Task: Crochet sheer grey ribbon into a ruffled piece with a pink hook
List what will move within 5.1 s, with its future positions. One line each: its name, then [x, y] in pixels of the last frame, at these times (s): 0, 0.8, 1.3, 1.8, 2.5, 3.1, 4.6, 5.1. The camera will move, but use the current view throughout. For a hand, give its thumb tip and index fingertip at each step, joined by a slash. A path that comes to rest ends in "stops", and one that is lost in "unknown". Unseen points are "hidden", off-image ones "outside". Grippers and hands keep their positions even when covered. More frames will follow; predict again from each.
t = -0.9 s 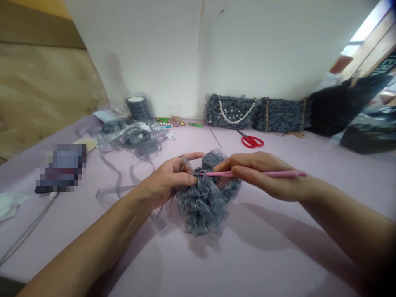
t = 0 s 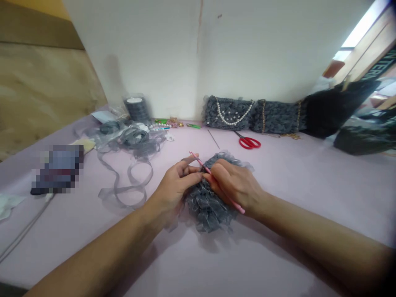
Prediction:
pink crochet hook: [218, 183] [240, 181] [234, 179] [235, 169] [226, 167] [233, 156] [230, 160] [231, 161]
grey ruffled crochet piece: [213, 196] [206, 206] [217, 213] [213, 186] [213, 189] [210, 188] stops
left hand: [209, 175]/[203, 157] [198, 180]/[201, 160] [205, 190]/[213, 170] [216, 186]/[202, 147] [211, 175]/[207, 157] [196, 160]/[204, 158] [207, 179]/[205, 156] [202, 168]/[205, 155]
right hand: [208, 176]/[217, 186] [224, 182]/[225, 189] [218, 178]/[226, 191] [219, 162]/[226, 178] [214, 160]/[224, 175] [229, 138]/[228, 153] [222, 149]/[227, 159] [220, 153]/[225, 161]

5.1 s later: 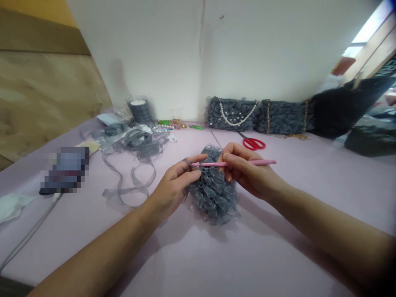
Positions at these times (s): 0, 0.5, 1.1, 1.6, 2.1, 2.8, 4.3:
pink crochet hook: [234, 163] [223, 156] [224, 160] [222, 159] [219, 158] [224, 164] [226, 163]
left hand: [204, 170]/[207, 157] [205, 170]/[211, 170] [201, 166]/[208, 168] [201, 167]/[208, 165] [199, 166]/[206, 169] [203, 170]/[211, 173] [203, 169]/[212, 171]
right hand: [222, 155]/[228, 163] [222, 146]/[223, 161] [206, 187]/[211, 183] [209, 173]/[217, 180] [208, 176]/[217, 180] [212, 180]/[216, 180] [209, 191]/[203, 191]

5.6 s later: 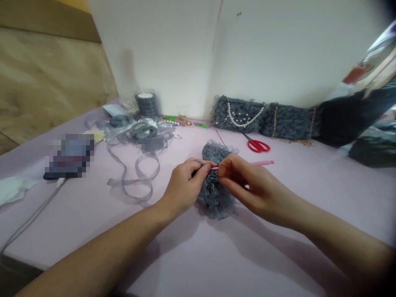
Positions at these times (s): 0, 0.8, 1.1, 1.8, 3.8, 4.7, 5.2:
pink crochet hook: [238, 165] [226, 161] [231, 158] [241, 164] [260, 177] [256, 180] [258, 175]
grey ruffled crochet piece: [217, 183] [214, 180] [214, 179] [216, 178] [229, 177] [231, 182] [238, 177]
sheer grey ribbon strand: [134, 179] [135, 178] [135, 178] [140, 173] [166, 161] [138, 166] [150, 166]
left hand: [209, 166]/[217, 171] [205, 161]/[212, 169] [207, 160]/[214, 161] [208, 162]/[215, 159] [158, 157]/[163, 159] [184, 159]/[193, 149] unknown
right hand: [221, 181]/[225, 182] [238, 166]/[234, 169] [227, 179]/[237, 189] [219, 194]/[241, 193] [235, 162]/[238, 176] [233, 167]/[234, 178] [239, 161]/[243, 174]

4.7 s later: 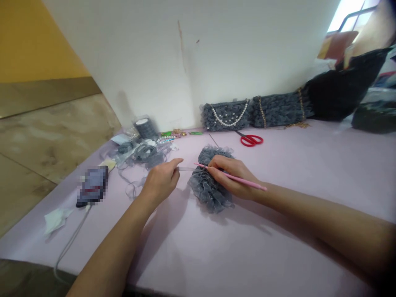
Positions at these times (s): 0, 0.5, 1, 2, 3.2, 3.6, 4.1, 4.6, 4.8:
grey ruffled crochet piece: [212, 181] [217, 176] [219, 175] [217, 170] stops
sheer grey ribbon strand: [139, 183] [148, 181] [157, 180] [180, 171] hidden [146, 170] [137, 173] [136, 176] [139, 172]
right hand: [210, 169]/[215, 178] [214, 163]/[222, 173] [216, 162]/[223, 171] [213, 161]/[215, 169] stops

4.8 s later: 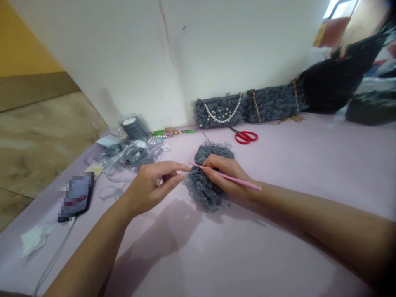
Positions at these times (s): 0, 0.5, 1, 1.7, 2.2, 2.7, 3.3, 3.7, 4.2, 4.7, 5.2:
pink crochet hook: [225, 177] [228, 176] [226, 179] [219, 184] [221, 183] [221, 182] [223, 180] [226, 176] [224, 176] [226, 177] [226, 179]
grey ruffled crochet piece: [209, 179] [208, 181] [205, 182] [198, 192] [201, 192] [201, 190] [202, 190] [201, 191] [203, 193] [199, 189] [202, 187]
sheer grey ribbon strand: [116, 190] [120, 192] [128, 193] [126, 196] [128, 195] [130, 195] [129, 195] [125, 196] [126, 199] [121, 200] [144, 188]
left hand: [183, 175]/[189, 172] [183, 166]/[185, 154] [182, 156]/[188, 156] [181, 162]/[199, 169] [193, 182]/[199, 167] [199, 195]/[199, 162] [193, 195]/[196, 161] [186, 187]/[195, 164] [189, 200]/[199, 169] [161, 162]/[171, 168] [154, 160]/[157, 161]
right hand: [205, 169]/[209, 179] [208, 167]/[211, 180] [208, 169]/[204, 179] [202, 175]/[202, 185] [204, 175]/[206, 185] [205, 175]/[208, 185] [206, 171]/[206, 182] [209, 167]/[210, 180] [209, 166]/[208, 177] [209, 166]/[210, 179] [209, 169]/[210, 181]

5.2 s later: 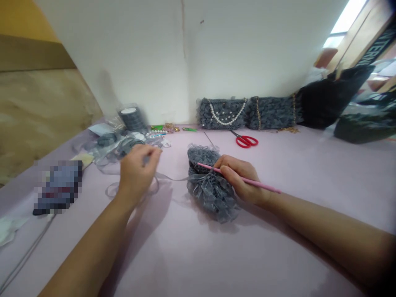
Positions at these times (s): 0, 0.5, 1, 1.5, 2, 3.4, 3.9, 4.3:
pink crochet hook: [239, 178] [239, 178] [239, 178] [240, 179] [239, 180] [238, 183] [233, 188] [233, 182]
grey ruffled crochet piece: [212, 185] [211, 185] [214, 183] [216, 184] [217, 185] [213, 188] [206, 191] [203, 191]
sheer grey ribbon strand: [145, 181] [151, 181] [154, 194] [137, 191] [130, 199] [132, 195] [130, 195] [128, 195]
left hand: [160, 152]/[161, 154] [157, 148]/[163, 150] [165, 169]/[161, 160] [179, 150]/[198, 153] [154, 148]/[188, 146] [202, 173]/[198, 150] [204, 190]/[191, 150] [201, 191]/[188, 150]
right hand: [221, 166]/[220, 179] [221, 167]/[220, 180] [221, 167]/[221, 181] [221, 168]/[221, 181] [221, 169]/[222, 183] [219, 174]/[220, 186] [216, 179]/[219, 190] [216, 171]/[216, 186]

